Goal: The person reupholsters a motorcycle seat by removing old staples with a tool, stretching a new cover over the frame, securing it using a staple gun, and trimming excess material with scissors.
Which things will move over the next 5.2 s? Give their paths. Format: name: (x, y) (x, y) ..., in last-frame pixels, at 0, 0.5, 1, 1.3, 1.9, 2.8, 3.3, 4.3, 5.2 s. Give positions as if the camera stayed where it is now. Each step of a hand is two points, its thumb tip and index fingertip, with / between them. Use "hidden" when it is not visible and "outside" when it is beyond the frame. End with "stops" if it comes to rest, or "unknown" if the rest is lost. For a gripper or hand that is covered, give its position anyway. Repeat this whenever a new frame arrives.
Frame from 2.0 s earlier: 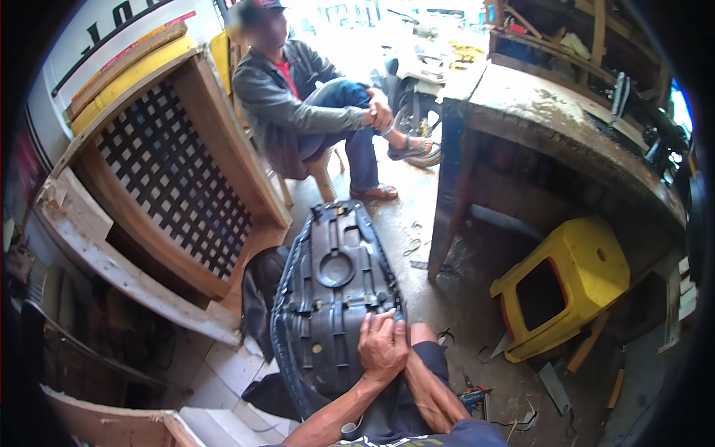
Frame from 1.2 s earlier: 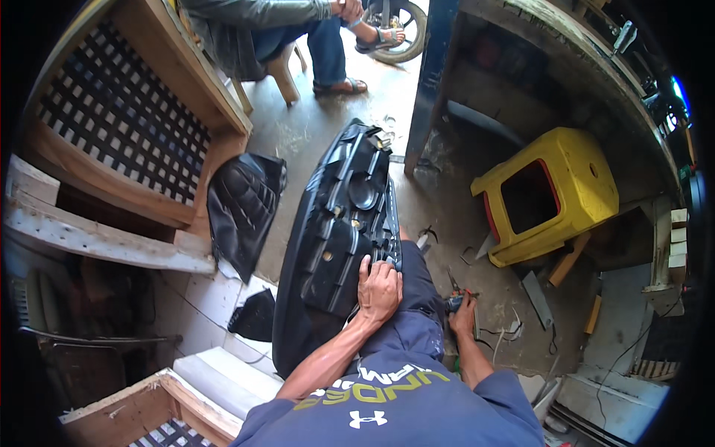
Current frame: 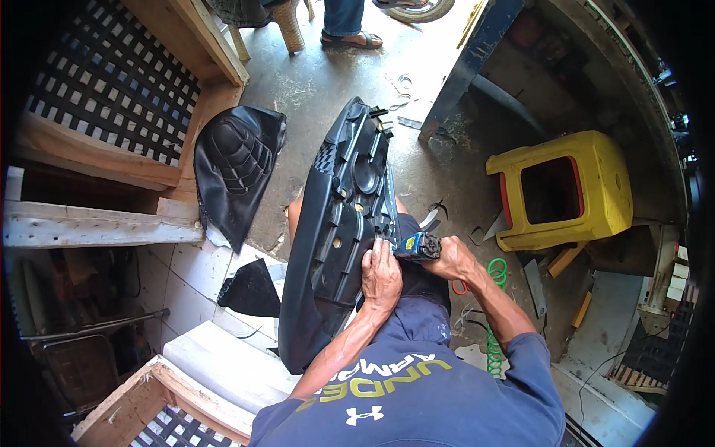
black motorcycle seat: (337, 229) (338, 229) (337, 227) (340, 227) (342, 231) (337, 231) (336, 233) (354, 216) (348, 204)
blue pneumatic staple gun: (422, 249) (424, 252) (422, 257) (422, 257) (420, 263) (469, 254) (470, 301) (491, 318) (485, 278)
left hand: (395, 260)/(388, 252) (391, 261)/(386, 254) (390, 259)/(385, 255) (383, 281)/(382, 271) (381, 298)/(389, 281) (376, 294)/(378, 276) (309, 344)/(302, 293) (413, 291)/(403, 260) (395, 272)/(391, 252)
right hand: (424, 260)/(429, 254) (425, 265)/(431, 258) (422, 269)/(431, 265) (420, 268)/(429, 265) (416, 273)/(430, 271) (463, 259)/(469, 255) (455, 290)/(470, 283) (438, 243)/(411, 221) (476, 280)/(476, 278)

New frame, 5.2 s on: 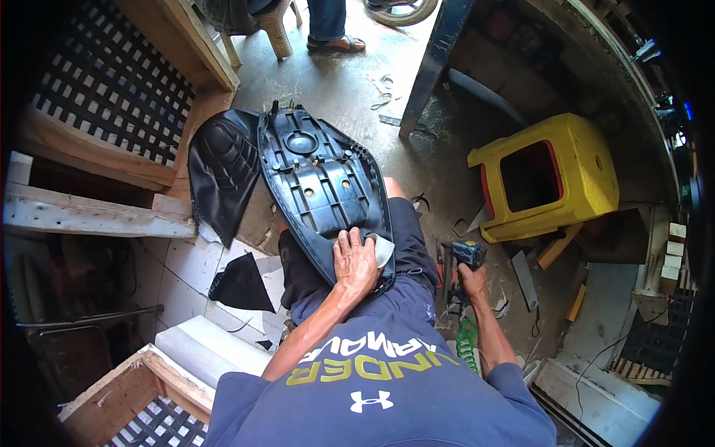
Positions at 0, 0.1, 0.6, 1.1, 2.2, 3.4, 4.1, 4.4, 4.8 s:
black motorcycle seat: (327, 196) (328, 195) (328, 192) (327, 190) (329, 189) (314, 191) (291, 185) (317, 188) (299, 186)
blue pneumatic staple gun: (465, 263) (450, 255) (392, 268) (379, 262) (371, 246) (462, 277) hidden hidden hidden
left hand: (374, 259)/(370, 240) (375, 260)/(369, 239) (378, 256)/(371, 245) (372, 255)/(370, 243) (374, 259)/(370, 253) (353, 265)/(347, 261) (305, 241)/(303, 236) (319, 271)/(314, 230) (333, 226)/(317, 217)
right hand: (461, 269)/(461, 267) (448, 266)/(448, 261) (417, 273)/(426, 266) (416, 265)/(429, 258) (412, 249)/(423, 240) (451, 266)/(464, 261) (313, 198)/(336, 135) (386, 227)/(381, 182) (413, 165)/(440, 134)

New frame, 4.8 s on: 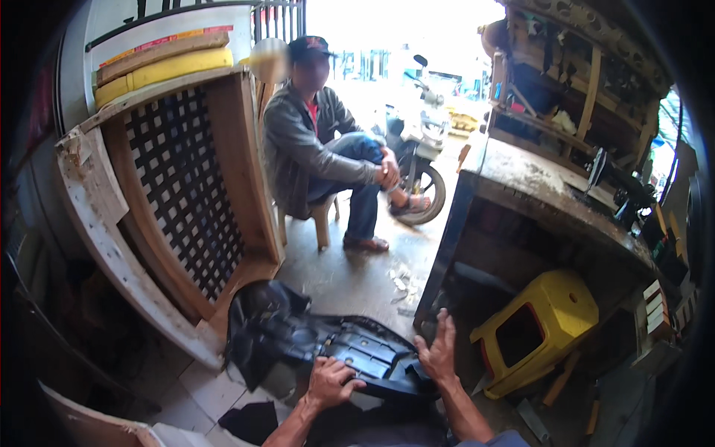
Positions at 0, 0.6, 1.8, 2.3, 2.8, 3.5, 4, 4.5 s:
black motorcycle seat: (341, 352) (340, 343) (335, 347) (337, 342) (355, 348) (388, 360) (338, 361) (360, 376)
left hand: (363, 383)/(351, 376) (323, 282)/(312, 301) (319, 299)/(311, 310) (313, 292)/(304, 305) (317, 299)/(306, 314) (387, 316)/(370, 323) (343, 313)/(334, 324) (406, 275)/(417, 268)
right hand: (425, 342)/(444, 318) (466, 309)/(471, 291) (414, 285)/(419, 284) (542, 264)/(520, 266) (440, 299)/(434, 293) (540, 156)/(536, 150) (459, 286)/(445, 286) (435, 269)/(418, 278)

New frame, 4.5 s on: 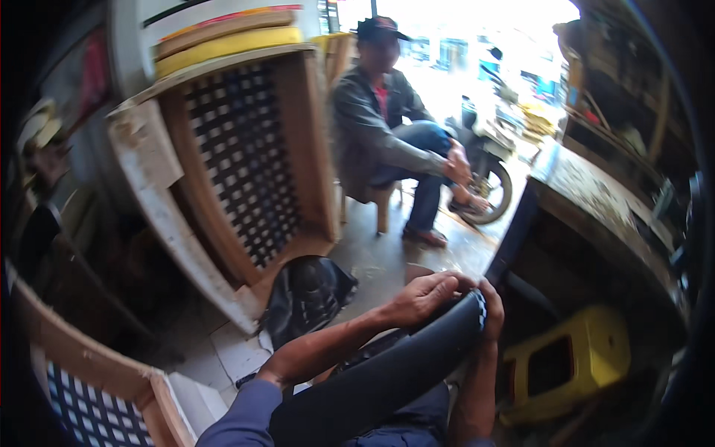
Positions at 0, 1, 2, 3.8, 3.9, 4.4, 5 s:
black motorcycle seat: (385, 374) (381, 353) (351, 337) (353, 390) (348, 392) (346, 395) (351, 402)
blue pneumatic staple gun: hidden hidden (486, 427) hidden hidden outside (471, 446)
left hand: (458, 285)/(472, 279) (417, 294)/(429, 289) (357, 281)/(369, 284) (456, 401)/(451, 398) (454, 405)/(447, 402) (452, 403)/(444, 398) (439, 424)/(438, 421)
right hand: (491, 282)/(471, 288) (470, 296)/(455, 277) (409, 338)/(423, 316) (485, 375)/(473, 369) (489, 377)/(478, 372) outside (470, 445)/(473, 442)

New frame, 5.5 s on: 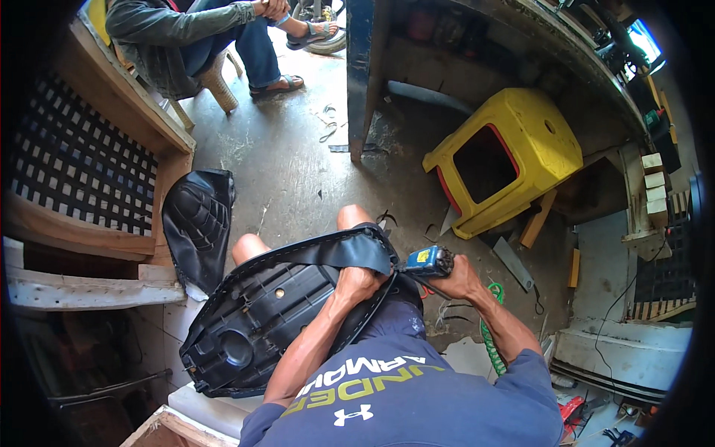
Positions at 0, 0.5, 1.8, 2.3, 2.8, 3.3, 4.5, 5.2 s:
black motorcycle seat: (285, 307) (275, 311) (277, 310) (271, 312) (279, 316) (278, 313) (277, 316) (267, 284)
blue pneumatic staple gun: (430, 266) (416, 264) (408, 229) (396, 243) (423, 247) (411, 241) (424, 231) (436, 274)
left hand: (385, 270)/(382, 270) (381, 278)/(379, 272) (379, 276)/(378, 256) (376, 279)/(369, 248) (377, 257)/(374, 256) (375, 255)/(369, 232) (355, 252)/(353, 231) (385, 301)/(378, 294)
right hand: (424, 279)/(427, 266) (411, 276)/(420, 267) (411, 243)/(415, 233) (409, 249)/(412, 242) (416, 260)/(424, 252) (400, 255)/(423, 252) (419, 241)/(423, 241) (432, 281)/(435, 281)

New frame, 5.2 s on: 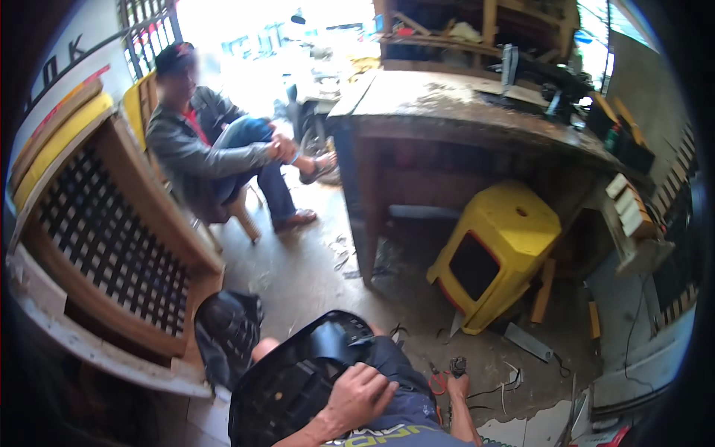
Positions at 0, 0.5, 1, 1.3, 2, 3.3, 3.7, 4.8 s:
black motorcycle seat: (296, 386) (302, 389) (302, 389) (302, 389) (302, 389) (292, 300) (297, 326) (293, 314)
blue pneumatic staple gun: (457, 371) (450, 338) (457, 350) (461, 355) (422, 331) (484, 374) (510, 389) hidden
left hand: (395, 389)/(388, 384) (436, 351)/(418, 315) (436, 378)/(426, 376) (448, 397)/(443, 388) (392, 389)/(394, 366) (271, 338)/(271, 324) (296, 362)/(290, 353) (122, 395)/(119, 397)
right hand: (451, 377)/(455, 377) (452, 339)/(448, 345) (474, 341)/(459, 340) (476, 342)/(460, 333) (451, 304)/(440, 311) (516, 364)/(492, 366) (540, 361)/(524, 343) (341, 281)/(343, 282)

